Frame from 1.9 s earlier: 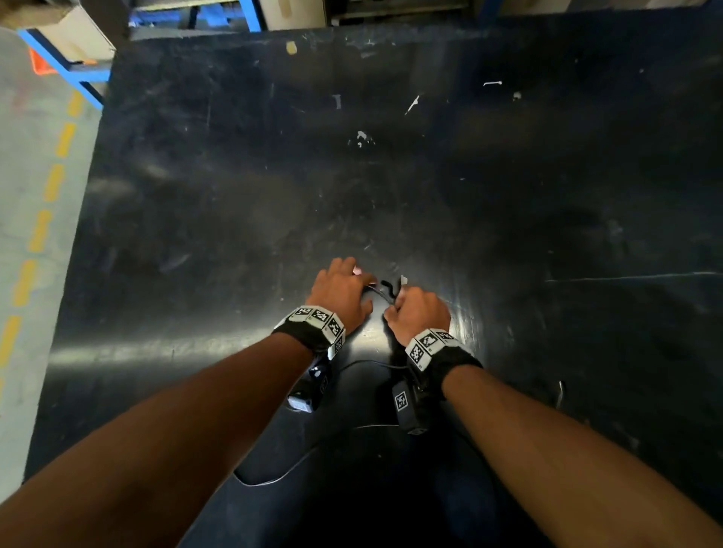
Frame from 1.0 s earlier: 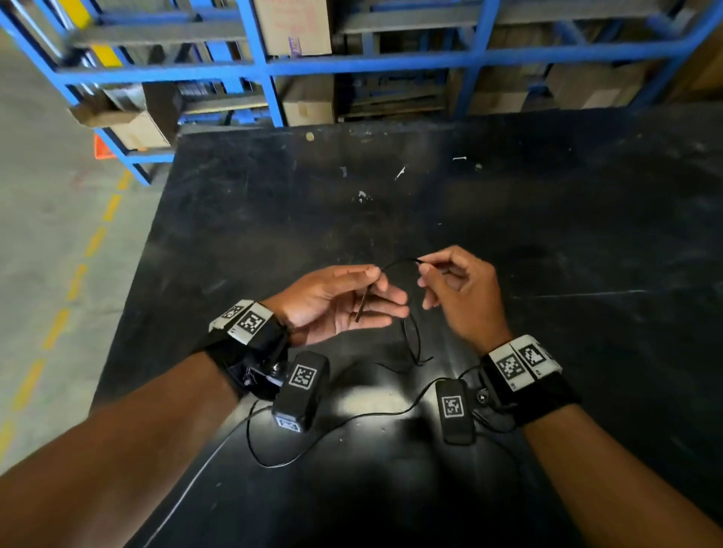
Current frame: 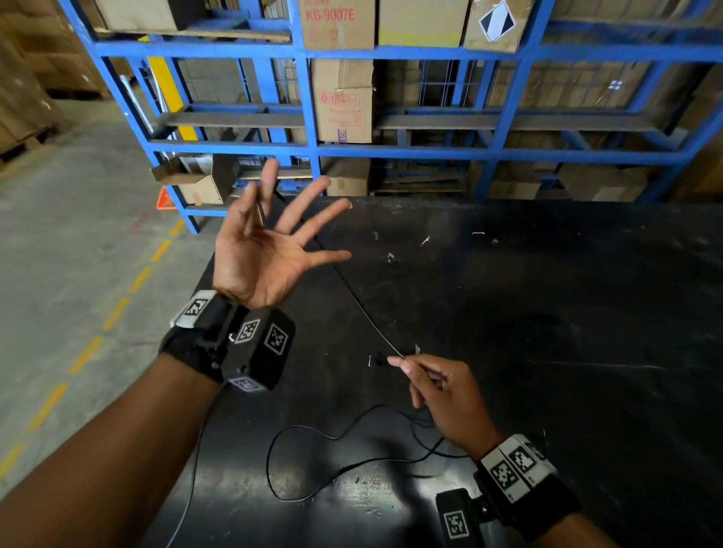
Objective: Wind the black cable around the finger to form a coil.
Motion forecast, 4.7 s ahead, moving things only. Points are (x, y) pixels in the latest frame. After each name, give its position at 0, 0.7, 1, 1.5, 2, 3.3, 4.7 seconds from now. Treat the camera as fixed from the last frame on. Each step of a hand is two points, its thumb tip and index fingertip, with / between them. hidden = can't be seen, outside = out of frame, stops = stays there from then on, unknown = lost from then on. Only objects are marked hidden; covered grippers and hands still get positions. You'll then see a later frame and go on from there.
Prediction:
black cable: (378, 333) (378, 332) (332, 280) (352, 314) (323, 291) (315, 295) (318, 298)
left hand: (267, 191)/(292, 169) (371, 336)/(406, 339) (302, 208)/(347, 189) (357, 301)/(364, 307) (307, 244)/(351, 234) (293, 247)/(337, 239) (303, 251)/(345, 244)
right hand: (406, 361)/(389, 358) (425, 255)/(414, 256) (377, 335)/(358, 336) (405, 287)/(403, 292) (370, 324)/(351, 327) (343, 329)/(320, 341) (343, 334)/(322, 342)

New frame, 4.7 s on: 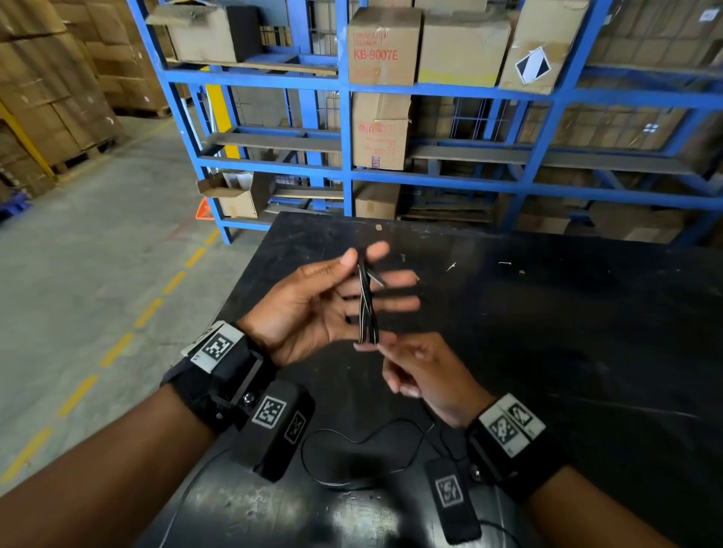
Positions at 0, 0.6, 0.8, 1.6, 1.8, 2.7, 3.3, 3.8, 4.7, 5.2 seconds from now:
black cable: (367, 303) (363, 324) (369, 334) (332, 269) (350, 306) (347, 271) (363, 329) (350, 283) (367, 332) (322, 247)
left hand: (358, 261)/(393, 258) (375, 304)/(386, 321) (372, 314)/(394, 319) (323, 236)/(349, 232) (355, 283)/(370, 297) (326, 229)/(365, 221) (365, 304)/(387, 313) (340, 246)/(383, 244) (363, 298)/(400, 311) (303, 213)/(341, 208)
right hand: (379, 341)/(361, 346) (392, 301)/(393, 313) (397, 290)/(400, 295) (377, 362)/(361, 377) (394, 326)/(388, 340) (371, 337)/(349, 351) (394, 279)/(395, 285) (368, 313)/(354, 319) (391, 276)/(387, 277) (360, 344)/(337, 338)

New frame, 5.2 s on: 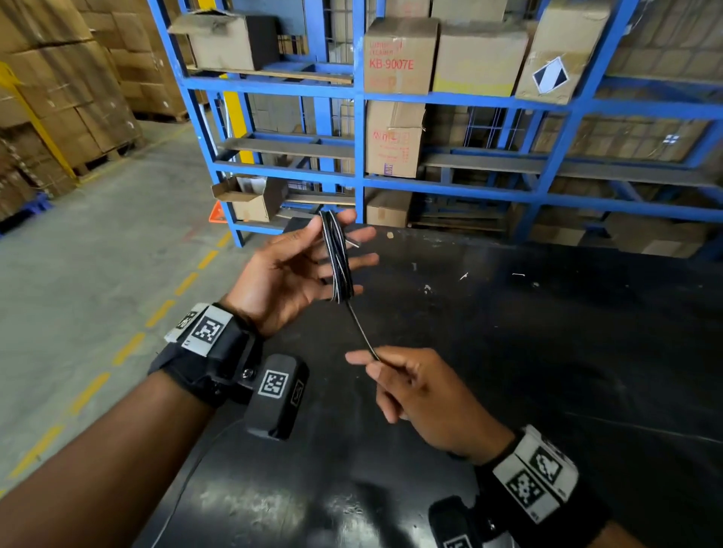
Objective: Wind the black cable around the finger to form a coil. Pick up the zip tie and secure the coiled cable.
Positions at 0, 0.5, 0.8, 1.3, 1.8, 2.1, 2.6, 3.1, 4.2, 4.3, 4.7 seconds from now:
black cable: (338, 260) (361, 335) (366, 358) (366, 362) (368, 350) (384, 343) (392, 383) (399, 384) (379, 388) (380, 386) (391, 356)
black cable tie: (445, 394) (445, 394) (445, 394) hidden hidden hidden hidden hidden (440, 389) (442, 389) (459, 365)
left hand: (320, 225)/(358, 221) (377, 318)/(379, 357) (374, 332)/(396, 363) (358, 317)/(338, 340) (347, 307)/(338, 331) (350, 322)/(338, 349) (388, 339)/(389, 354) (391, 349)/(389, 364) (374, 364)/(373, 372) (374, 365)/(374, 370) (388, 342)/(388, 343)
right hand: (373, 360)/(349, 353) (394, 339)/(405, 352) (398, 321)/(388, 316) (399, 337)/(382, 331) (383, 353)/(372, 325) (408, 329)/(408, 301) (395, 360)/(389, 340) (415, 369)/(416, 355) (447, 381)/(452, 387) (449, 385)/(450, 386) (458, 367)/(458, 352)

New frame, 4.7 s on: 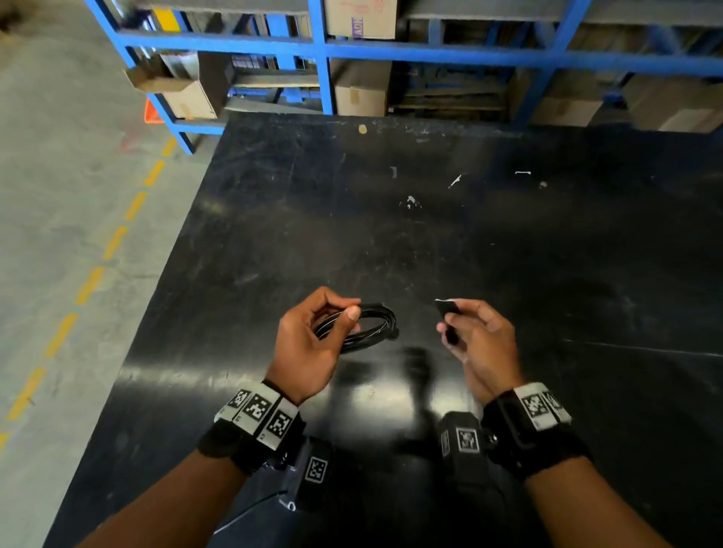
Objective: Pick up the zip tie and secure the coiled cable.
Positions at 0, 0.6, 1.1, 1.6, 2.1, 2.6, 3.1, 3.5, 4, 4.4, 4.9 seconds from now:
black cable: (357, 328) (391, 350) (404, 367) (390, 376) (389, 403) (395, 420) (401, 388) (373, 412) (371, 420) (327, 389) (324, 355)
black cable tie: (448, 319) (412, 342) (421, 342) (404, 347) (406, 361) (412, 382) (456, 357) (423, 435) (387, 460) (345, 419) (345, 380)
left hand: (353, 310)/(353, 309) (399, 346)/(399, 341) (412, 363)/(403, 361) (387, 342)/(384, 351) (388, 351)/(386, 369) (397, 386)/(391, 396) (362, 366)/(388, 389) (367, 363)/(357, 392) (370, 392)/(377, 397) (322, 365)/(324, 376) (299, 330)/(318, 335)
right hand: (447, 322)/(447, 306) (406, 349)/(412, 336) (415, 369)/(419, 343) (413, 379)/(419, 369) (418, 394)/(414, 385) (421, 385)/(434, 379) (455, 364)/(483, 352) (436, 380)/(451, 353) (403, 406)/(408, 391) (402, 346)/(408, 340) (392, 330)/(392, 333)

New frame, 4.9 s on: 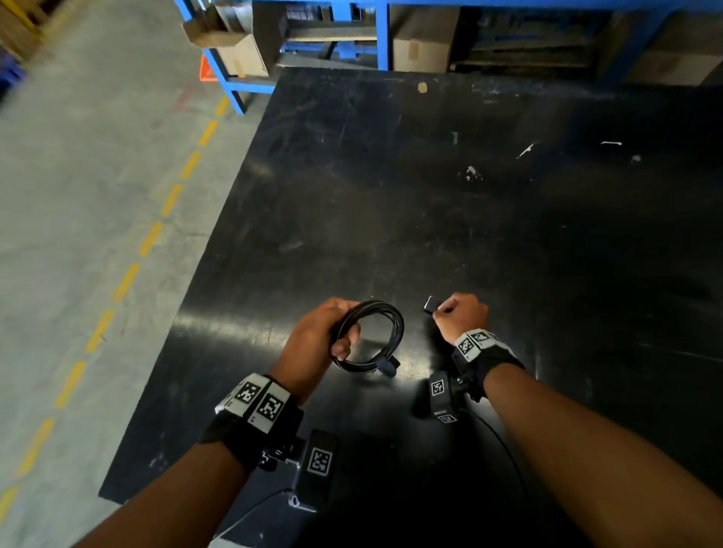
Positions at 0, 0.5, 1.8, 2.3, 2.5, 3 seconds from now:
black cable: (367, 336) (390, 317) (412, 382) (412, 412) (419, 410) (446, 336)
black cable tie: (387, 365) (403, 344) (413, 421) (401, 451) (390, 437) (391, 348)
black cable tie: (433, 306) (438, 320) (421, 350) (437, 373) (445, 380) (508, 338)
left hand: (343, 307)/(362, 314) (362, 296)/(371, 298) (388, 345)/(405, 349) (404, 365)/(411, 379) (412, 378)/(420, 391) (404, 371)/(404, 339)
right hand: (438, 313)/(437, 316) (447, 327)/(458, 321) (419, 393)/(431, 370) (449, 382)/(457, 382) (449, 386)/(471, 379) (501, 347)/(514, 331)

